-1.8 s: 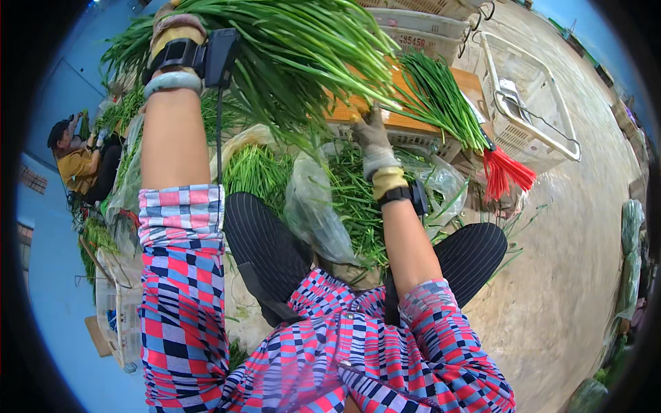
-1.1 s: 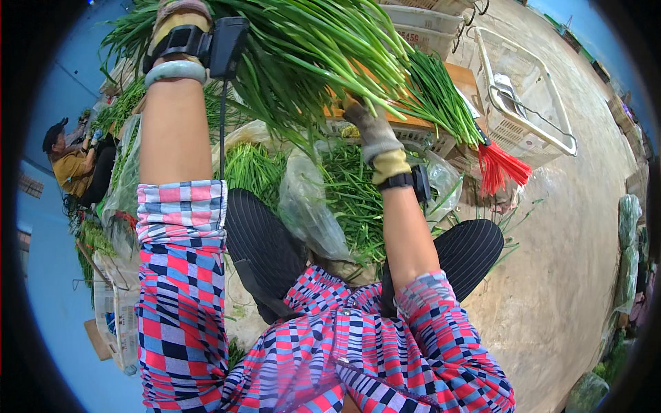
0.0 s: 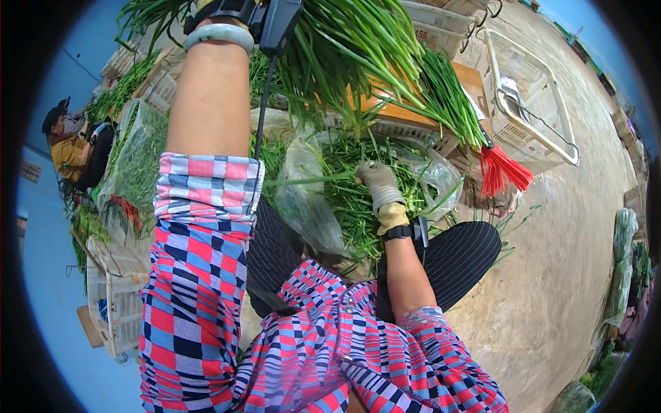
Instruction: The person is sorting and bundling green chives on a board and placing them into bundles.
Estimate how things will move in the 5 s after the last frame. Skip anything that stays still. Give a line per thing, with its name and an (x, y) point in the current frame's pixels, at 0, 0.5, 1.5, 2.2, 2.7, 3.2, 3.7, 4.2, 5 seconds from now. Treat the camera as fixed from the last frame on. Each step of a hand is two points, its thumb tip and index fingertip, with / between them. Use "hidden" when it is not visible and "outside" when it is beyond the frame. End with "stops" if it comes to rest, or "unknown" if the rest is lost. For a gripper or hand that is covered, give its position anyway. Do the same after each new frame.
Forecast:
large bunch of green chives: (330, 43) (377, 39) (218, 55) (237, 88) (251, 98) (340, 88) (358, 94) (358, 84) (351, 106)
left hand: outside outside (118, 33)/(129, 26) (110, 71)/(118, 73) (120, 61)/(125, 49) outside (326, 17)/(325, 13) (333, 106)/(309, 92) (325, 119)/(315, 103)
right hand: (360, 164)/(358, 167) (337, 118)/(335, 103) (386, 126)/(382, 118) (385, 97)/(387, 71) (335, 159)/(328, 77) (423, 98)/(386, 67) (385, 97)/(406, 82) (366, 124)/(369, 95) (325, 66)/(310, 58)

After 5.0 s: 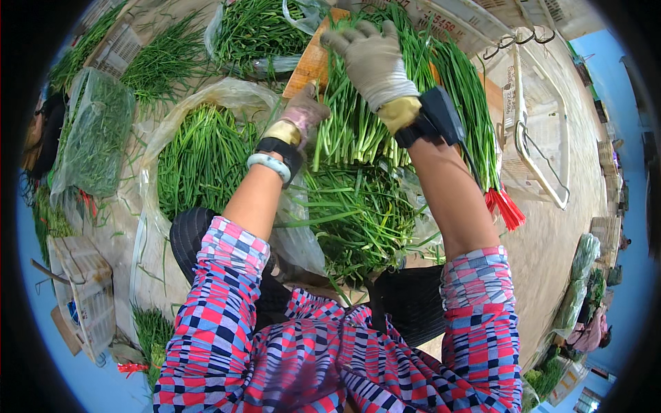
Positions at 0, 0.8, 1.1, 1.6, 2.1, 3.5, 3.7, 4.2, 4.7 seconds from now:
large bunch of green chives: (362, 105) (378, 82) stops
single chive leaf: hidden hidden hidden hidden hidden hidden hidden (501, 118) (473, 28)
left hand: (325, 111)/(314, 87) (335, 96)/(329, 101) (313, 96)/(312, 98) (315, 114)/(311, 90) (325, 111)/(313, 88) (326, 102)/(314, 104) (326, 105)/(320, 107) (328, 97)/(320, 101) (327, 79)/(339, 93)
right hand: (346, 52)/(329, 37) (330, 122)/(343, 119) (351, 124)/(352, 119) (345, 133)/(354, 125) (335, 116)/(341, 117) (351, 228)/(354, 219) (370, 181)/(368, 175) (595, 43)/(582, 32) (400, 63)/(402, 47)

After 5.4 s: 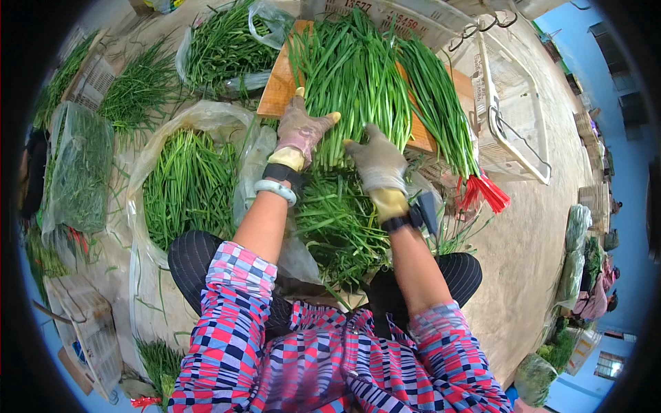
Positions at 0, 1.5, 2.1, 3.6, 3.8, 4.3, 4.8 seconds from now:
single chive leaf: hidden (392, 196) (415, 340) hidden hidden hidden hidden
left hand: (338, 114)/(295, 89) (345, 118)/(314, 106) (366, 160)/(364, 155) (330, 108)/(293, 78) (343, 118)/(300, 74) (323, 115)/(300, 77) (334, 117)/(306, 76)
right hand: (352, 142)/(368, 133) (411, 194)/(407, 184) (439, 287)/(431, 280) (354, 139)/(356, 133) (343, 161)/(343, 154) (332, 140)/(337, 135) (352, 245)/(348, 237)

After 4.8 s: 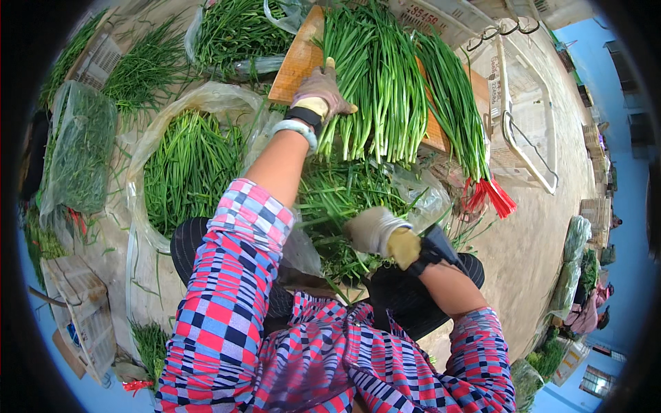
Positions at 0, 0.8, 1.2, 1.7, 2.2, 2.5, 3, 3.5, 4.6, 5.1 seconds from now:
left hand: (351, 105)/(326, 61) (346, 101)/(322, 58) (365, 114)/(335, 60) (374, 104)/(333, 56) (363, 106)/(335, 59) (360, 106)/(331, 61) (344, 96)/(323, 56) (355, 102)/(328, 57) unknown
right hand: (359, 238)/(356, 229) (368, 230)/(370, 215) (355, 158)/(352, 157) (398, 143)/(414, 135) (395, 117)/(394, 112) (385, 107)/(387, 109) (386, 176)/(384, 160) (417, 62)/(412, 64) (392, 134)/(407, 121) (423, 119)/(424, 117)

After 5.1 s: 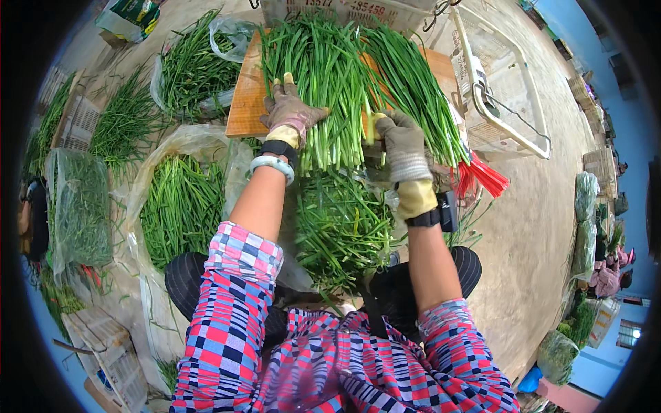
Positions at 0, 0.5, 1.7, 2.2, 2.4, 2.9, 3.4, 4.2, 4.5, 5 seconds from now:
right hand: (377, 116)/(381, 114) (358, 126)/(361, 106) (368, 250)/(354, 237) (386, 68)/(382, 65) (402, 139)/(394, 130) (315, 180)/(322, 179) (332, 197)/(340, 192) (388, 103)/(396, 98) (370, 132)/(389, 117) (363, 122)/(372, 105)

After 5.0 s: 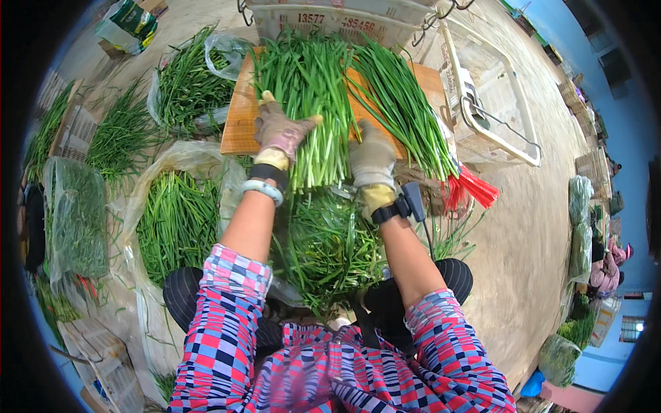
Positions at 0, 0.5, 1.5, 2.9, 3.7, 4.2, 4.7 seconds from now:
large bunch of green chives: (310, 112) (314, 109) (334, 40) (270, 83) (331, 84) (417, 92) (376, 106)
left hand: (316, 116)/(262, 92) (302, 96)/(288, 113) (343, 95)/(333, 56) (249, 62)/(275, 52) (334, 69)/(343, 69) (414, 84)/(419, 85) (359, 108)/(360, 106)
right hand: (354, 140)/(363, 123) (337, 108)/(348, 121) (345, 84)/(342, 86) (360, 164)/(328, 159) (328, 109)/(339, 76) (410, 110)/(420, 88) (386, 148)/(401, 129)

